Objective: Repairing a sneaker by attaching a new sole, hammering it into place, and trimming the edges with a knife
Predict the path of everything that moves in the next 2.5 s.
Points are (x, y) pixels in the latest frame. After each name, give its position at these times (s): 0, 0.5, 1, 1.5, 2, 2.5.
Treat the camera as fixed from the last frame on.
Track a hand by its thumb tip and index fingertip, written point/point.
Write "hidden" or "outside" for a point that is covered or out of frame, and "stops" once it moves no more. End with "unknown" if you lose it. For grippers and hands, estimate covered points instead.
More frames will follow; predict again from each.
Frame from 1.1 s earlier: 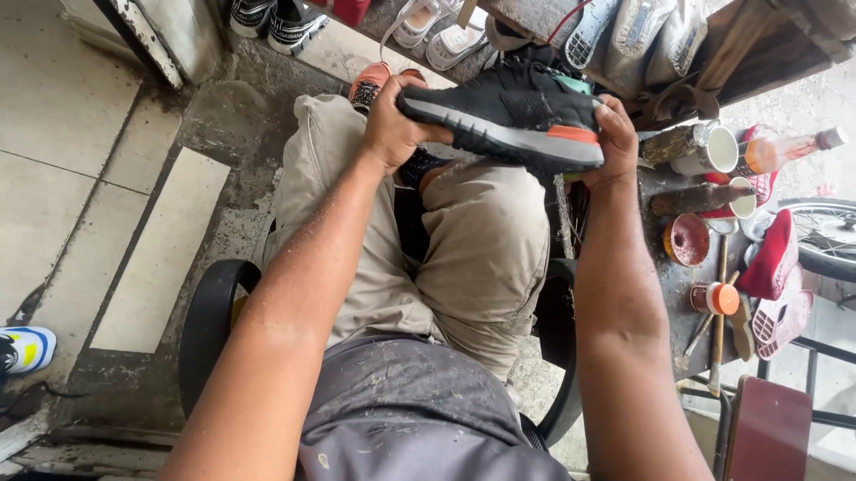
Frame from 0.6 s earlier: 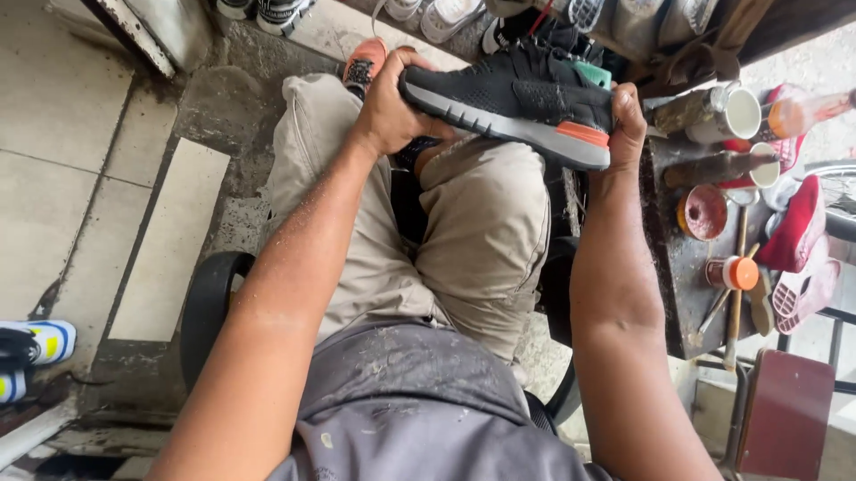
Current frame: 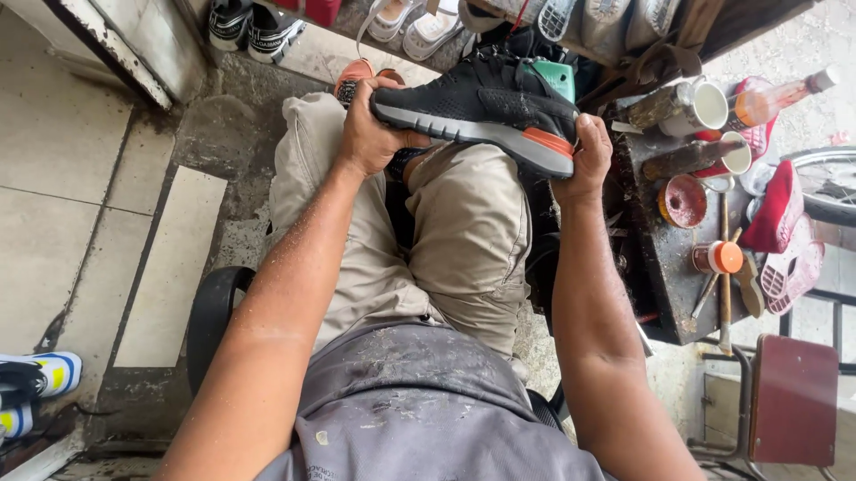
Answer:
black sneaker with grey and orange sole: (481, 110) (478, 107) (477, 100) (471, 93) (447, 103) (473, 183)
left hand: (431, 142)/(396, 87) (431, 145)/(392, 95) (432, 145)/(390, 94) (423, 126)/(393, 95) (438, 162)/outside (462, 218)/(438, 81)
right hand: (585, 119)/(578, 130) (576, 125)/(571, 121) (562, 124)/(570, 86) (535, 106)/(571, 63) (497, 212)/(513, 138) (517, 247)/(537, 217)

